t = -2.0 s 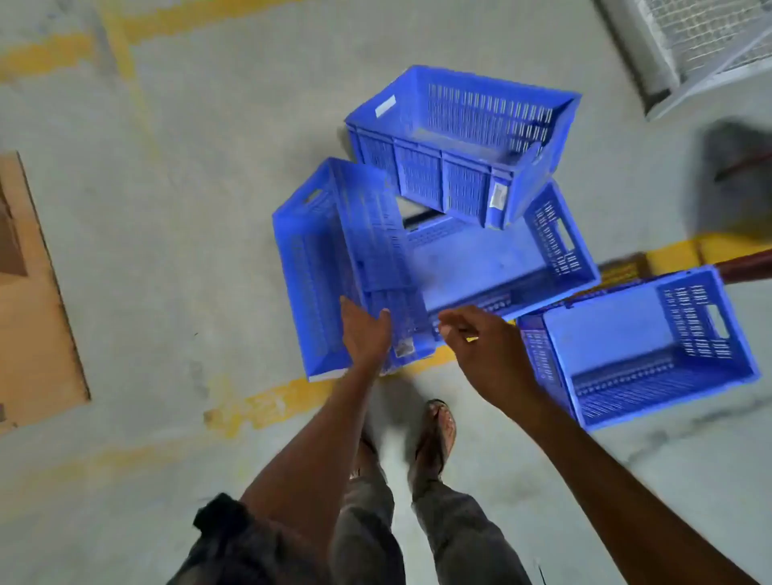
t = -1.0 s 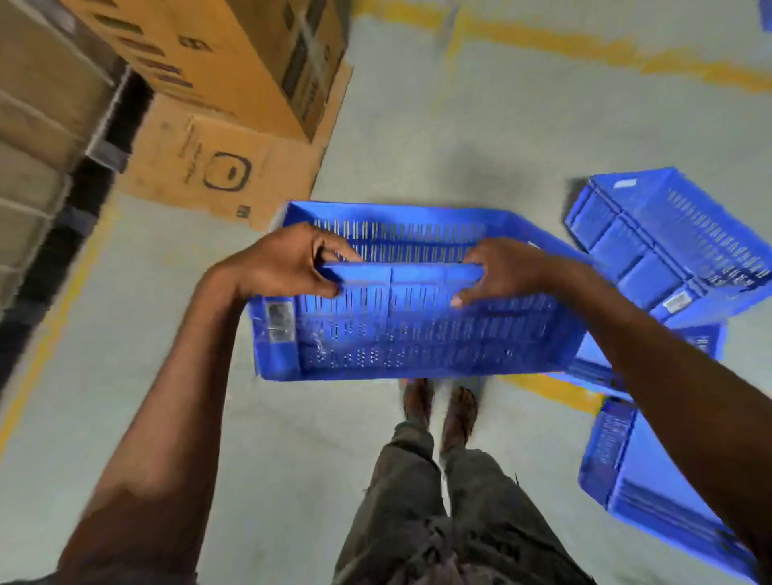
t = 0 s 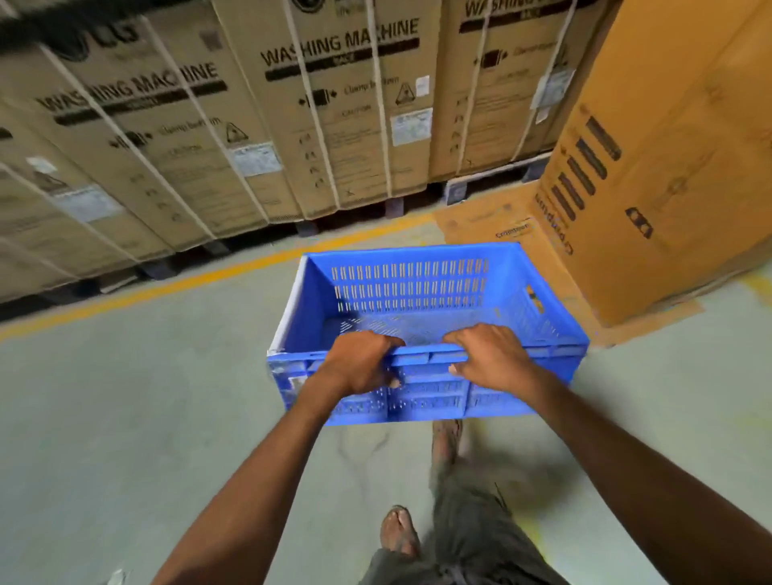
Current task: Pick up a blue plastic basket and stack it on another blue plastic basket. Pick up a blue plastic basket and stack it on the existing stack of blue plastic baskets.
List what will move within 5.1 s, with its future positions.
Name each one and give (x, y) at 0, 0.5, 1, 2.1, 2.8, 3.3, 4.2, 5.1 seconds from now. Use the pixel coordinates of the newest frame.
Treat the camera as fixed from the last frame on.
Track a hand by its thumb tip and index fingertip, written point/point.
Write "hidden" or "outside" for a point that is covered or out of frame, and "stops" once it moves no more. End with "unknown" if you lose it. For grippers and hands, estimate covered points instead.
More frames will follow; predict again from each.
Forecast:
blue plastic basket with a white-taped rim: (422, 328) (377, 323) (369, 261) (367, 255) (373, 249) stops
left hand: (393, 380)/(389, 359) (360, 290)/(356, 283) (360, 291)/(355, 288) (354, 278)/(351, 267) (390, 288)/(395, 286) (582, 454)/(591, 449) outside outside
right hand: (449, 370)/(446, 350) (407, 281)/(398, 275) (395, 283)/(392, 279) (396, 265)/(393, 254) (423, 277)/(427, 269) (625, 516)/(634, 498) outside outside

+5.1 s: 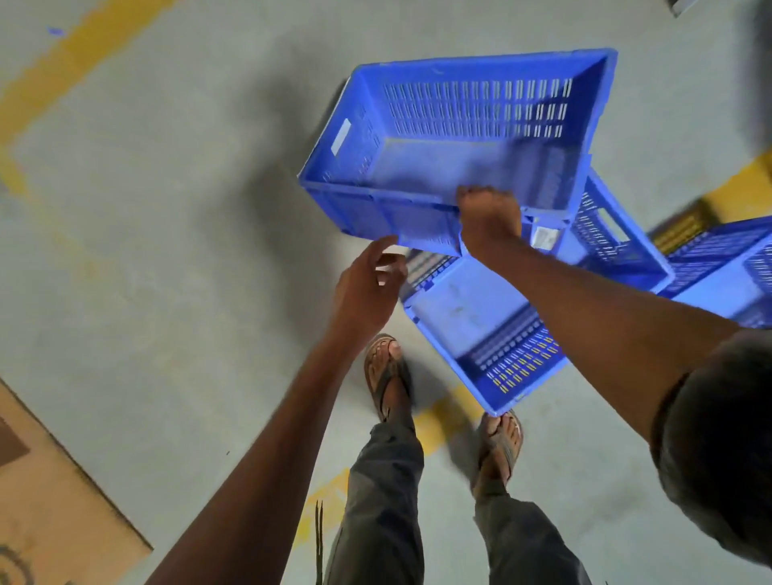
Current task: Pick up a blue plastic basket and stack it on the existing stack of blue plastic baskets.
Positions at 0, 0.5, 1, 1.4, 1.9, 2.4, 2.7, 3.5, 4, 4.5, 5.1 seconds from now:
blue plastic basket with a broken handle: (464, 151) (529, 263) (522, 202) (260, 501) outside outside outside outside outside outside outside
left hand: (403, 269)/(396, 237) (591, 357)/(502, 338) unknown
right hand: (479, 209)/(475, 202) outside unknown

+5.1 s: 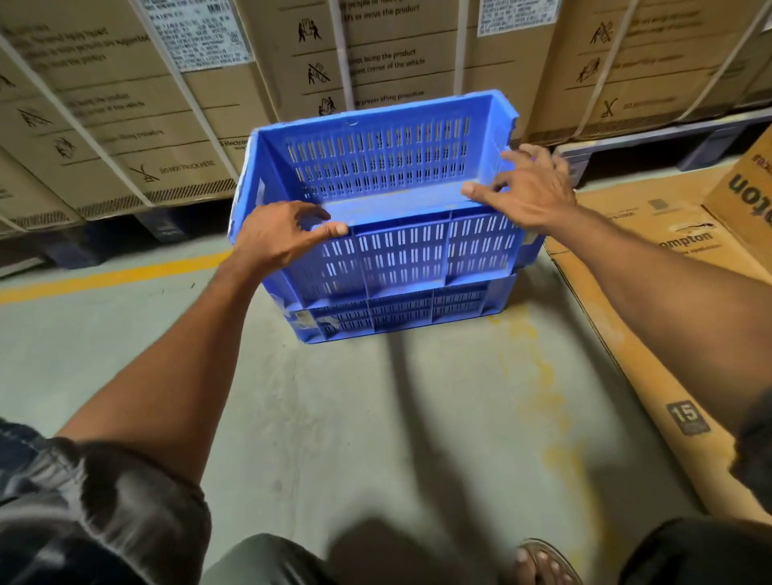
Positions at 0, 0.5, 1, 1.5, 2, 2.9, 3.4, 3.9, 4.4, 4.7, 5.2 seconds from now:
left hand: (345, 225)/(327, 220) (316, 252)/(309, 226) (314, 246)/(299, 222) (310, 246)/(291, 226) (314, 248)/(289, 227) (379, 285)/(382, 305) (383, 285)/(386, 302) unknown
right hand: (462, 190)/(487, 203) (479, 233)/(487, 217) (473, 227)/(474, 207) (466, 227)/(466, 208) (474, 226)/(470, 206) (445, 273)/(443, 285) (458, 282)/(450, 290) unknown

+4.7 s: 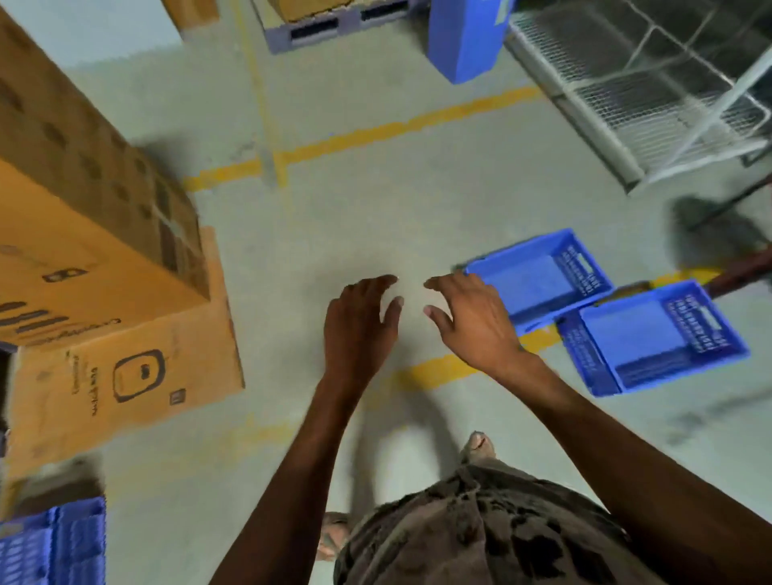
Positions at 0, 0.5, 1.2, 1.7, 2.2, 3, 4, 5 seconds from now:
blue plastic basket with a chipped rim: (537, 280) (537, 280) (537, 280) (545, 265) (574, 226) (443, 254) (119, 475) outside
left hand: (410, 296)/(405, 277) (577, 250)/(575, 244) (542, 325)/(534, 312) (532, 274)/(531, 268) (580, 221)/(560, 229) (494, 356)/(487, 340) outside/(212, 553) outside
right hand: (442, 304)/(442, 280) (604, 264)/(607, 250) (573, 300)/(572, 295) (568, 291)/(572, 268) (604, 244)/(611, 238) (565, 212)/(570, 203) (23, 412)/outside outside

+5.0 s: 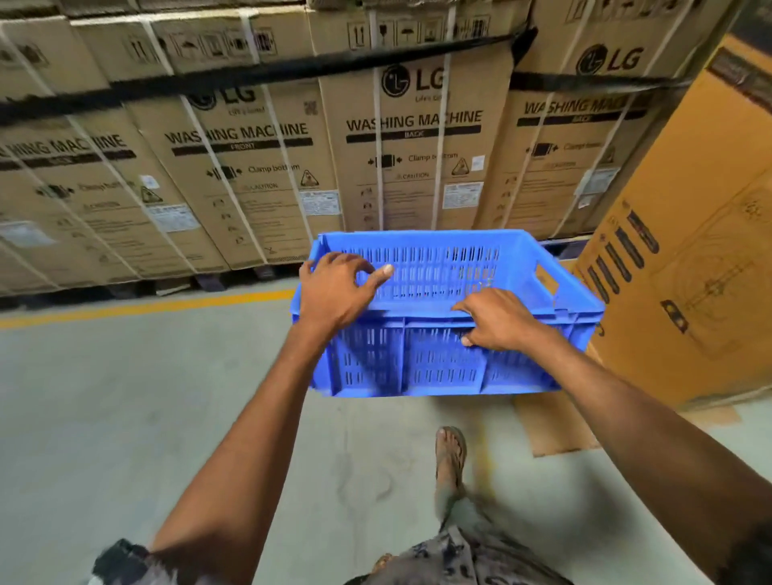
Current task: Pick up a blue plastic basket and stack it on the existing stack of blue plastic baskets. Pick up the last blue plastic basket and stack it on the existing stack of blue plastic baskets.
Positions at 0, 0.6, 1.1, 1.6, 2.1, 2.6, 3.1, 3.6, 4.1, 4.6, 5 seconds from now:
blue plastic basket with a chipped rim: (446, 311) (409, 202) (406, 233) (401, 243) (400, 247) stops
left hand: (380, 278)/(363, 271) (334, 233)/(343, 227) (341, 256)/(347, 255) (334, 263)/(342, 262) (332, 261)/(340, 260) (371, 257)/(367, 261) (375, 265)/(366, 259) (413, 272)/(409, 272) (521, 390)/(523, 375) outside unknown
right hand: (466, 336)/(453, 309) (440, 229)/(427, 226) (423, 263)/(414, 261) (420, 270)/(415, 269) (412, 269)/(406, 266) (401, 274)/(407, 266) (404, 257)/(407, 258) (453, 255)/(453, 270) (573, 429)/(565, 433) outside unknown

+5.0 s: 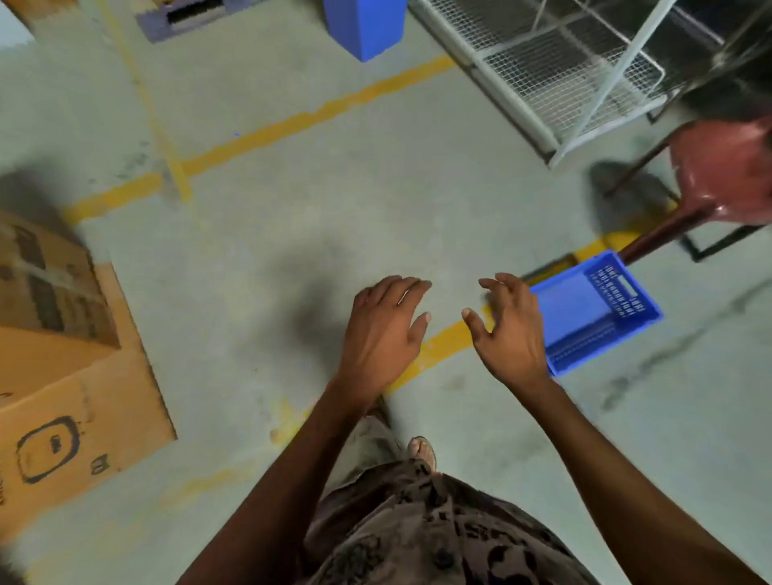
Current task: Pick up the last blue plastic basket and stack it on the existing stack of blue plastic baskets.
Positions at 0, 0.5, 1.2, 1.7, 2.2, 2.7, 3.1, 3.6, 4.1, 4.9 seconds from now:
blue plastic basket: (585, 314) (585, 314) (577, 320) (568, 255) (524, 185) (379, 372) outside outside outside outside
left hand: (427, 312)/(428, 283) (528, 301)/(531, 287) (530, 339)/(530, 325) (617, 300)/(589, 272) (626, 204)/(599, 180) (361, 551)/outside outside outside outside outside
right hand: (472, 310)/(486, 287) (565, 317)/(567, 306) (540, 353)/(542, 345) (594, 257)/(598, 261) (648, 142)/(611, 164) (478, 413)/(475, 363) outside outside outside outside

